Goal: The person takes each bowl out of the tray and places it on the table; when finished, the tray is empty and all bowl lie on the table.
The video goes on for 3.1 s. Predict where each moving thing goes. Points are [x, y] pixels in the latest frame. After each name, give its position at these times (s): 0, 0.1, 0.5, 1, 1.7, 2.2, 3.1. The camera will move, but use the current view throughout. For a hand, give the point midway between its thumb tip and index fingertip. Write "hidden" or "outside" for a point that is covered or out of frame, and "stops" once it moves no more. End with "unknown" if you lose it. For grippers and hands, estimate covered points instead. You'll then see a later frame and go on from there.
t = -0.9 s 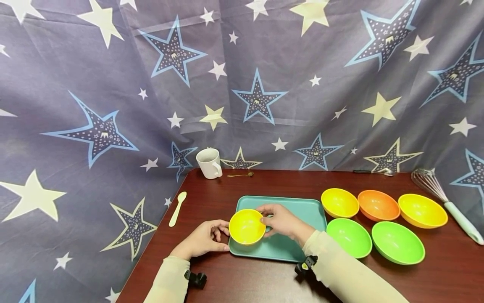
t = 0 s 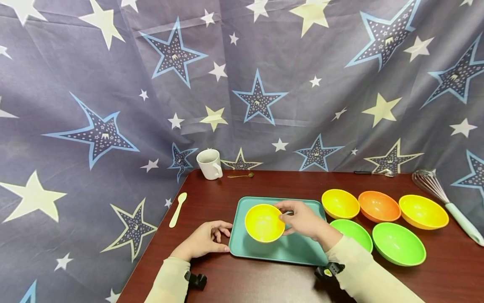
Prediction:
yellow plastic bowl: [265, 223] [267, 223] [280, 218] [304, 215] [340, 216] [360, 217] hidden
right hand: [270, 212] [272, 211] [284, 207] [309, 205] [347, 207] [366, 209] unknown

